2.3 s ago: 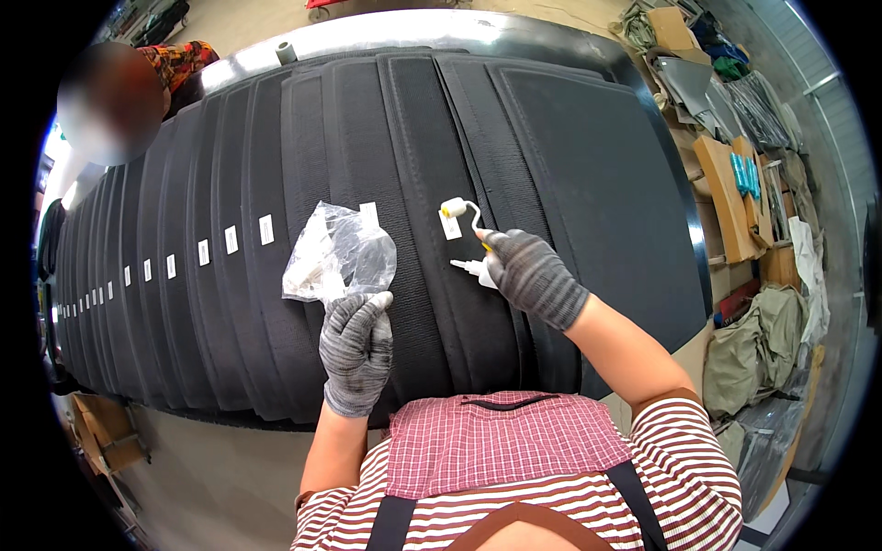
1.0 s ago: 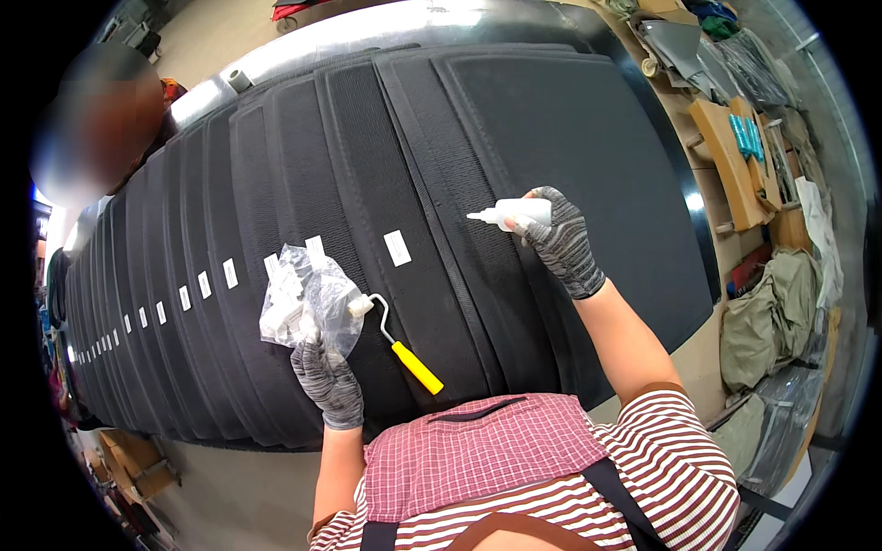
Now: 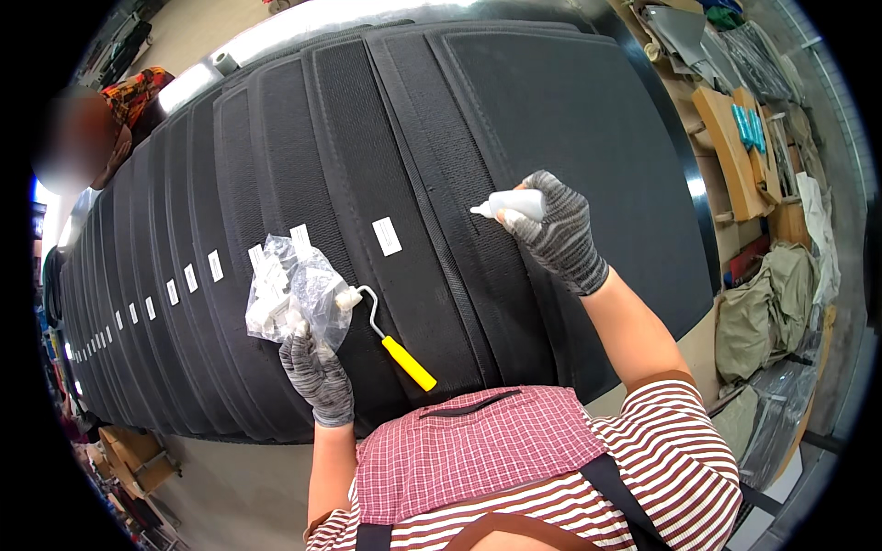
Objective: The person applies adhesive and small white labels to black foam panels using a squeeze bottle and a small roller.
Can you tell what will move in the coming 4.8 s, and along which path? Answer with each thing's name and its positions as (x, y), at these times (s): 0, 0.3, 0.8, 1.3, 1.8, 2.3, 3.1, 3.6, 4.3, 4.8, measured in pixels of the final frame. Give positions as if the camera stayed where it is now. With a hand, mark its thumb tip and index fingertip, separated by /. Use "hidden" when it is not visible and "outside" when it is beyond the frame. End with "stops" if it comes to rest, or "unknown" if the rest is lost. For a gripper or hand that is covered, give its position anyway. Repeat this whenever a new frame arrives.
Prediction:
white glue squeeze bottle: (511, 205) (508, 194) (513, 200) (519, 220) (508, 207) (492, 299) (507, 298) stops
small white label: hidden hidden hidden hidden hidden hidden hidden (388, 322) (465, 261) (479, 263)
left hand: (321, 344)/(301, 328) (319, 346)/(301, 328) (322, 344)/(301, 326) (324, 343)/(303, 324) (321, 342)/(303, 324) (307, 325)/(297, 317) (294, 320)/(290, 318) (372, 339)/(347, 310) (430, 277)/(416, 238) (481, 274)/(471, 265)
right hand: (502, 211)/(515, 197) (497, 199)/(512, 187) (503, 205)/(516, 193) (508, 227)/(521, 212) (500, 213)/(512, 200) (503, 282)/(514, 262) (314, 315)/(313, 292) (403, 301)/(405, 305) (487, 267)/(478, 270) (498, 264)/(490, 257)

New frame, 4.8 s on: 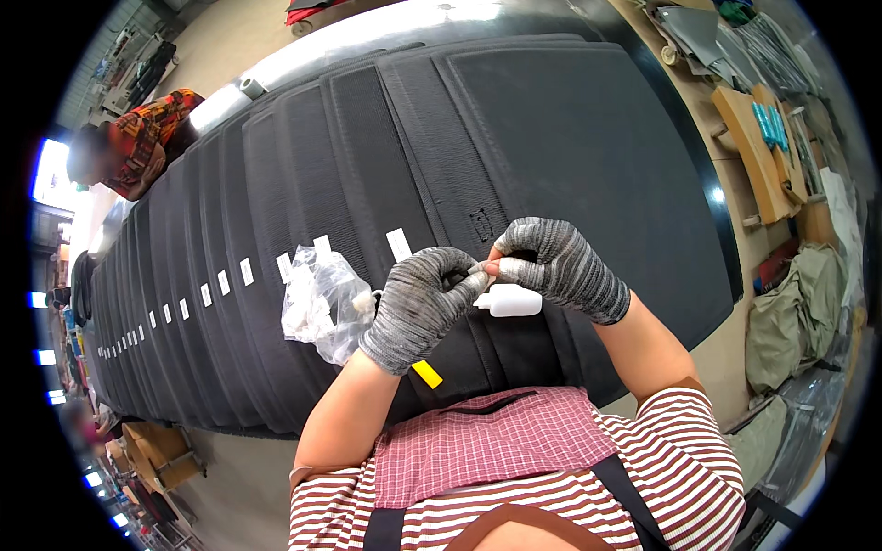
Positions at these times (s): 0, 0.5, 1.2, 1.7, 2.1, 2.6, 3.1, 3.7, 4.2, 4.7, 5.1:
small roller with yellow handle: (419, 365) (419, 365) (419, 365) (419, 365) (401, 336) (521, 266) (536, 281) (447, 309) (446, 317) stops
white glue squeeze bottle: (509, 300) (509, 300) (509, 300) (509, 300) (509, 300) (509, 300) (509, 300) (509, 300) (514, 297) (632, 217) (591, 197)
clear plastic bag of labels: (325, 303) (325, 303) (325, 303) (325, 303) (330, 294) (337, 305) (340, 309) (345, 309) (358, 304) (352, 313) (352, 313)
small white label: (480, 269) (489, 239) (482, 229) stops
left hand: (483, 278)/(476, 271) (439, 250)/(439, 236) (464, 266)/(476, 243) (437, 267)/(451, 243) (339, 309)/(316, 270) (316, 314)/(298, 284) (314, 319)/(299, 293) (318, 314)/(313, 298) (368, 342)/(337, 320) (548, 324)/(544, 298) (558, 336)/(551, 313)
right hand: (496, 269)/(491, 263) (496, 232)/(499, 227) (487, 223)/(491, 216) (490, 228)/(496, 201) (417, 363)/(417, 325) (533, 281)/(531, 245) (547, 294)/(545, 258) (461, 322)/(465, 286) (521, 298)/(532, 270) (634, 202)/(610, 204) (579, 196)/(580, 185)

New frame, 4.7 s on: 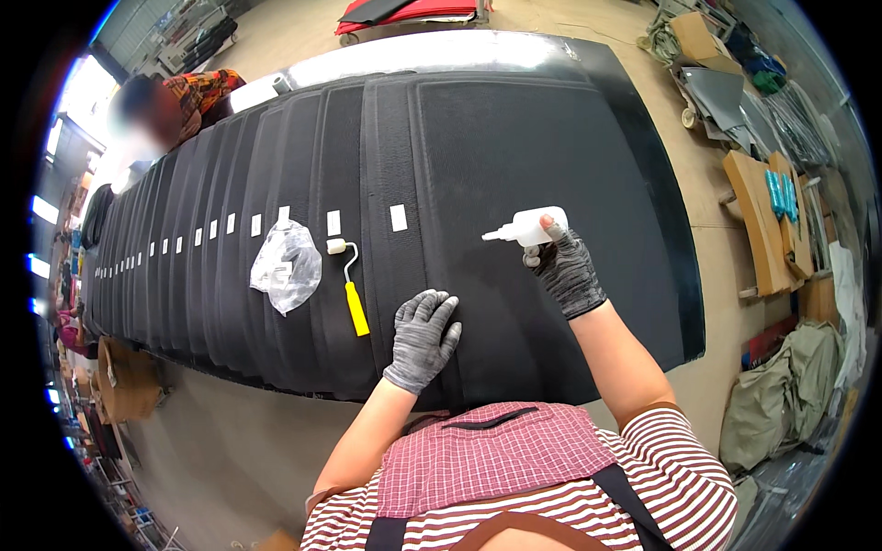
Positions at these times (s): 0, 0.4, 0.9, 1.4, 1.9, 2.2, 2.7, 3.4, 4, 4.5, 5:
white glue squeeze bottle: (532, 226) (496, 203) (480, 202) (482, 215) (486, 210) (480, 202) (491, 201) (495, 212) (489, 227) (486, 205) (488, 210)
left hand: (455, 327)/(454, 301) (462, 340)/(458, 316) (464, 346)/(462, 321) unknown
right hand: (544, 216)/(529, 220) (494, 207)/(504, 201) (476, 213)/(490, 197) (475, 231)/(487, 209) (481, 220)/(497, 205) (472, 213)/(489, 195) (485, 207)/(500, 194) (487, 222)/(499, 206) (480, 237)/(495, 215) (480, 217)/(492, 199) (479, 218)/(493, 200)

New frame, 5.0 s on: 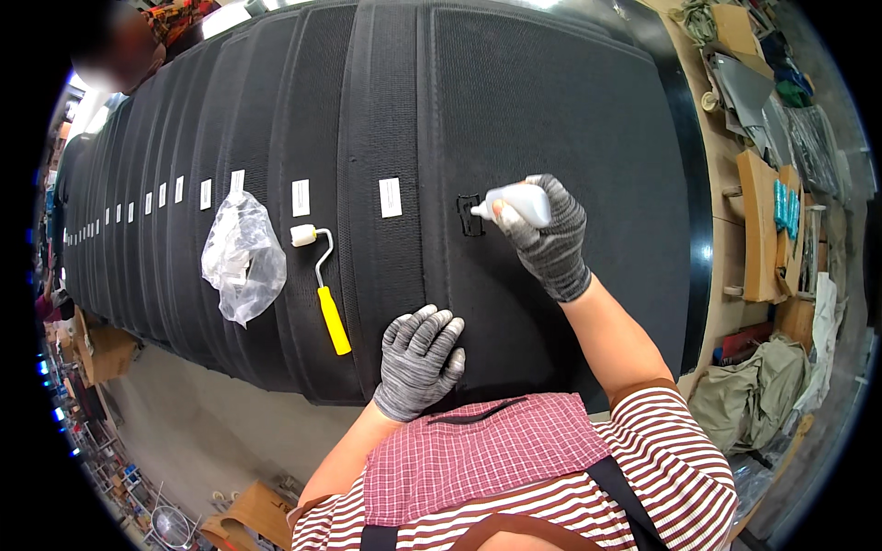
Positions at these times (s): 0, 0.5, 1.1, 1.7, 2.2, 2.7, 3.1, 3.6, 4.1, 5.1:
white glue squeeze bottle: (515, 205) (531, 235) hidden hidden hidden hidden (462, 319) stops
clear plastic bag of labels: (244, 256) (244, 256) (246, 251) (250, 233) (237, 235) (243, 247) (244, 255) stops
small white label: hidden hidden hidden hidden hidden (263, 265) (309, 303) (467, 240) (484, 225) (471, 222)
left hand: (458, 351)/(458, 324) (457, 342)/(458, 318) (253, 282)/(231, 277) (266, 259)/(260, 252) (258, 260)/(250, 246) (255, 280)/(236, 262) (303, 301)/(309, 286) (441, 238)/(446, 229) (450, 241)/(450, 223) (442, 264)/(460, 243)
right hand: (497, 206)/(520, 184) (555, 224)/(534, 216) (384, 304)/(372, 278) (272, 214)/(281, 189) (275, 219)/(271, 198) (272, 268)/(283, 258) (346, 275)/(339, 268) (530, 210)/(518, 213) (513, 231)/(510, 237) (479, 211)/(484, 203)

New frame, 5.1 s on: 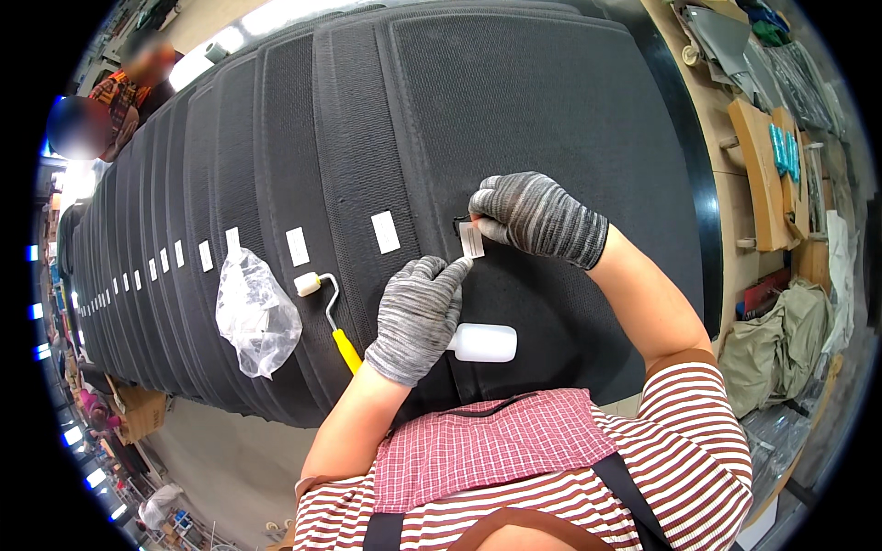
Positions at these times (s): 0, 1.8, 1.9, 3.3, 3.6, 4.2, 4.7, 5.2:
small roller with yellow handle: (338, 332) (516, 279) (512, 270) (494, 209) (572, 318) (529, 287) (520, 246) (207, 405)
white glue squeeze bottle: (481, 343) (481, 343) (481, 343) (481, 343) (481, 343) (482, 315) (481, 271) (192, 439)
clear plastic bag of labels: (258, 313) (258, 313) (258, 313) (258, 313) (258, 313) (261, 291) (268, 468) (298, 500)
left hand: (450, 285)/(464, 261) (393, 319)/(389, 308) (392, 319)/(388, 309) (396, 311)/(395, 303) (404, 314)/(401, 304) (271, 307)/(261, 304) (253, 481)/(254, 473) (292, 508)/(291, 505)
right hand: (478, 226)/(482, 216) (530, 313)/(530, 266) (526, 308)/(525, 261) (510, 246)/(508, 199) (596, 353)/(591, 308) (506, 302)/(510, 273) (486, 272)/(482, 239) (199, 453)/(184, 419)

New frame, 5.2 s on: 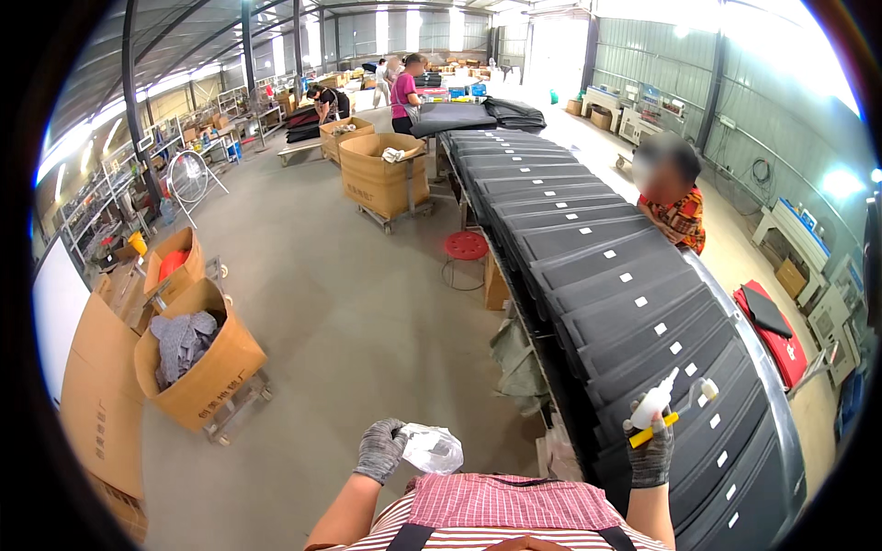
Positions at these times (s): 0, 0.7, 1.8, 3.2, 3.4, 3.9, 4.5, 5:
small roller with yellow handle: (671, 419) (491, 245) (434, 162) (343, 132) (332, 129) (326, 123) (330, 117) (336, 115)
white glue squeeze bottle: (653, 402) (466, 251) (420, 168) (334, 139) (323, 136) (320, 130) (325, 122) (332, 118)
clear plastic bag of labels: (430, 448) (337, 404) (326, 281) hidden hidden (282, 228) (282, 206) (288, 209)
left hand: (405, 431)/(403, 427) (348, 395)/(346, 401) (314, 287)/(316, 291) (295, 238)/(295, 242) (294, 231)/(294, 235) (274, 227)/(272, 229) (271, 207)/(271, 207) (283, 208)/(282, 211)
right hand: (659, 413)/(657, 393) (472, 250)/(465, 249) (421, 163)/(420, 167) (335, 133)/(334, 138) (325, 130)/(323, 135) (318, 125)/(319, 129) (323, 119)/(325, 122) (330, 116)/(333, 119)

